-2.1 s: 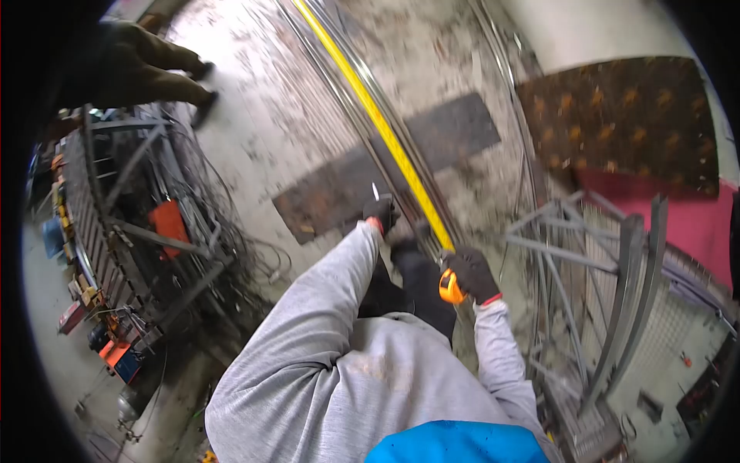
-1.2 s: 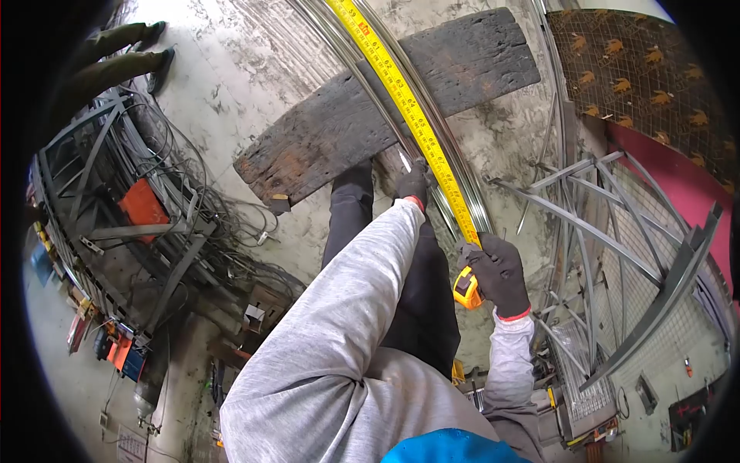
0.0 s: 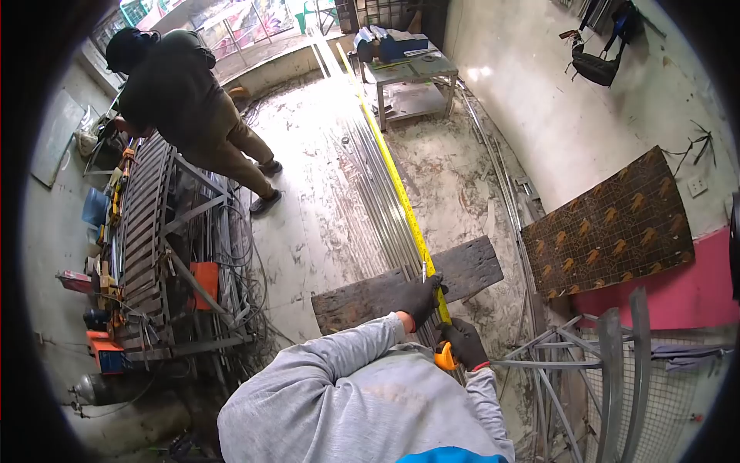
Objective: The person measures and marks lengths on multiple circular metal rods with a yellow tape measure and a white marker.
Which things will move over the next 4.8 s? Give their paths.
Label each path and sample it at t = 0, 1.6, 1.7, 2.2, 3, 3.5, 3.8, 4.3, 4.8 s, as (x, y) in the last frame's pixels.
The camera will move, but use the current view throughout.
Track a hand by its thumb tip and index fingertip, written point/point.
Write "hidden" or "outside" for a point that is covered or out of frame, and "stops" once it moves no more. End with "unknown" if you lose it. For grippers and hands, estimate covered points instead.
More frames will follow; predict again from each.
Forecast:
yellow tape measure: (445, 357) (462, 380) (451, 366) (425, 294) (430, 311) (429, 317) (440, 323) (437, 325) (449, 325)
white marker: (424, 272) hidden hidden hidden (362, 161) (320, 286) (316, 292) hidden hidden
left hand: (437, 276)/(443, 286) (346, 42)/(348, 47) (343, 39)/(347, 39) (341, 43)/(346, 46) (370, 167)/(372, 171) (331, 289)/(333, 292) (326, 296)/(329, 294) (302, 263)/(306, 259) (344, 184)/(345, 190)
right hand: (445, 327)/(439, 330) (461, 350)/(457, 353) (451, 340)/(447, 345) (423, 268)/(419, 274) (427, 285)/(420, 289) (423, 293)/(419, 292) (433, 298)/(426, 292) (434, 302)/(430, 302) (446, 299)/(440, 299)

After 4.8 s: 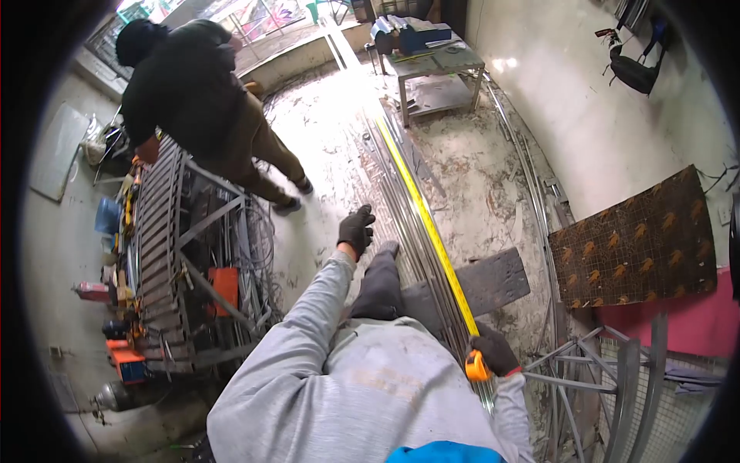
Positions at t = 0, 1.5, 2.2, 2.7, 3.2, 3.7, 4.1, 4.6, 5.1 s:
yellow tape measure: (476, 366) (417, 236) (435, 252) (444, 257) (436, 247) (431, 216) (430, 203) (399, 151) (384, 111)
white marker: hidden (381, 154) (343, 142) (336, 160) (405, 171) (366, 105) (320, 46) (322, 36) (321, 31)
left hand: (368, 206)/(369, 210) (388, 153)/(392, 159) (349, 142)/(355, 148) (343, 162)/(347, 167) (409, 177)/(407, 186) (380, 109)/(378, 114) (327, 47)/(333, 49) (330, 36)/(333, 39) (329, 28)/(332, 31)
right hand: (476, 340)/(469, 339) (419, 218)/(416, 221) (436, 226)/(443, 230) (449, 229)/(453, 235) (436, 225)/(432, 232) (428, 196)/(427, 202) (421, 186)/(418, 194) (393, 141)/(390, 149) (379, 100)/(377, 107)

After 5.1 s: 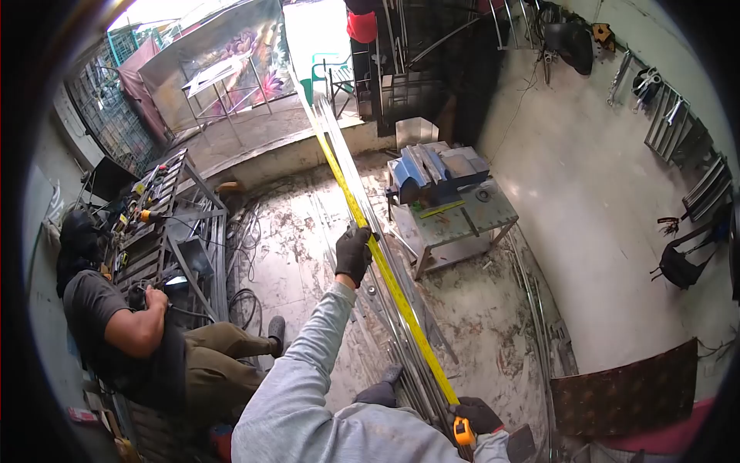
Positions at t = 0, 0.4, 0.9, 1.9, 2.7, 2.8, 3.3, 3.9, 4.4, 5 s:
yellow tape measure: (462, 431) (454, 427) (448, 426) (440, 399) (439, 387) stops
left hand: (366, 228)/(369, 228) (348, 193)/(349, 195) (346, 183)/(349, 184) (355, 182)/(355, 181) (355, 185)/(356, 186) (355, 186)/(357, 187) (355, 187)/(356, 189) (356, 189)/(357, 190) (356, 188)/(358, 189) (354, 193)/(357, 195)
right hand: (454, 407)/(448, 408) (448, 404)/(441, 403) (445, 405)/(437, 404) (436, 378)/(432, 382) (436, 367)/(431, 372) stops

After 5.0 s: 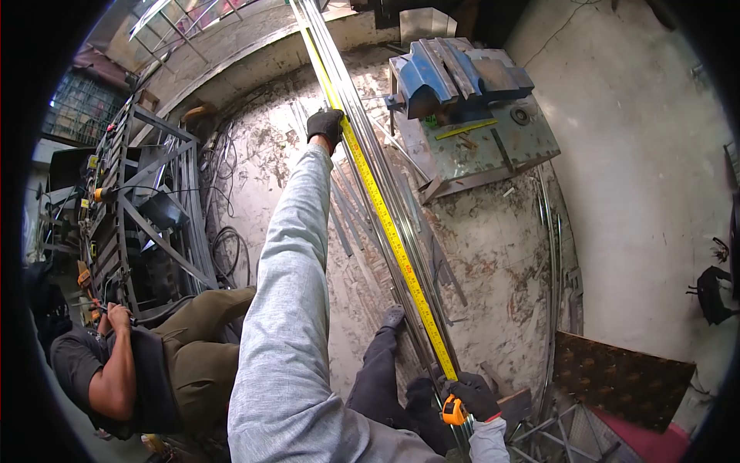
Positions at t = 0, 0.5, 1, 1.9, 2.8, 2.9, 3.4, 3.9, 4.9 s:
yellow tape measure: (454, 410) (445, 433) outside outside outside outside (445, 449) (441, 431) (445, 434)
white marker: hidden hidden hidden hidden (453, 439) (447, 442) outside (432, 427) (452, 410)
left hand: (339, 111)/(343, 113) (353, 183)/(357, 187) (363, 338)/(365, 340) (427, 422)/(426, 412) (463, 438)/(475, 424) (452, 443)/(465, 428) outside (437, 432)/(433, 428) (455, 417)/(455, 415)
right hand: (452, 384)/(444, 384) (442, 410)/(439, 409) (458, 455)/(456, 455) outside outside outside (453, 439)/(454, 437) (451, 420)/(450, 420) (454, 424)/(453, 425)

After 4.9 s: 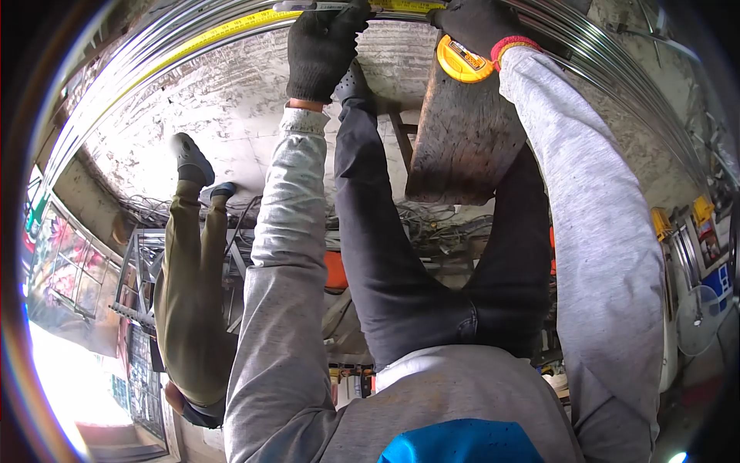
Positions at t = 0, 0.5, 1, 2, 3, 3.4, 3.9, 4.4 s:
left hand: (358, 3)/outside (367, 5)/(372, 4) (369, 9)/(370, 15) (369, 8)/(372, 9) (371, 13)/(373, 9) (359, 5)/outside (371, 2)/(370, 14) (367, 5)/(367, 25)

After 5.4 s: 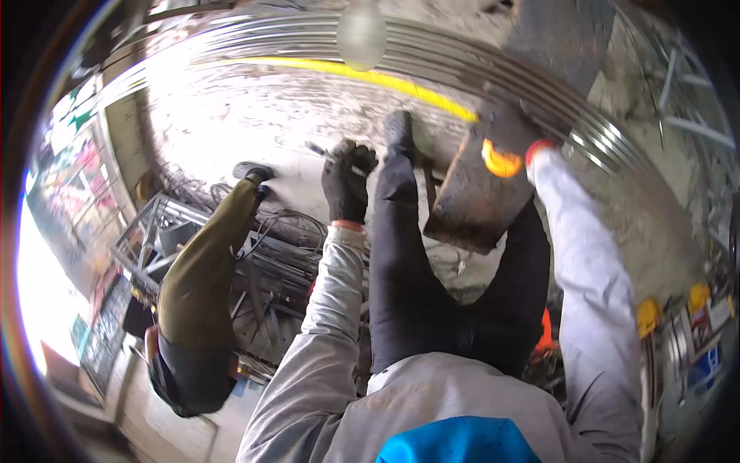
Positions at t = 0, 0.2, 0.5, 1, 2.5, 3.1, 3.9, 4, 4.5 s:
yellow tape measure: (501, 160) (495, 234) (487, 335) outside outside (101, 327) (97, 211) (93, 198) (90, 186)
white marker: (319, 150) (285, 191) (239, 226) (129, 227) (73, 168) (76, 156) (62, 157) (64, 152) (60, 157)
left hand: (347, 150)/(351, 143) (303, 190)/(304, 170) (237, 220)/(256, 196) (117, 222)/(120, 203) (71, 157)/(77, 147) (76, 146)/(80, 139) (64, 147)/(66, 144) (66, 142)/(68, 139) (59, 150)/(62, 142)
right hand: (474, 130)/(479, 123) (478, 204)/(475, 192) (444, 306)/(473, 311) outside (223, 446)/outside (86, 240)/(91, 247) (89, 175)/(100, 166) (87, 169)/(96, 159) (89, 162)/(96, 162)

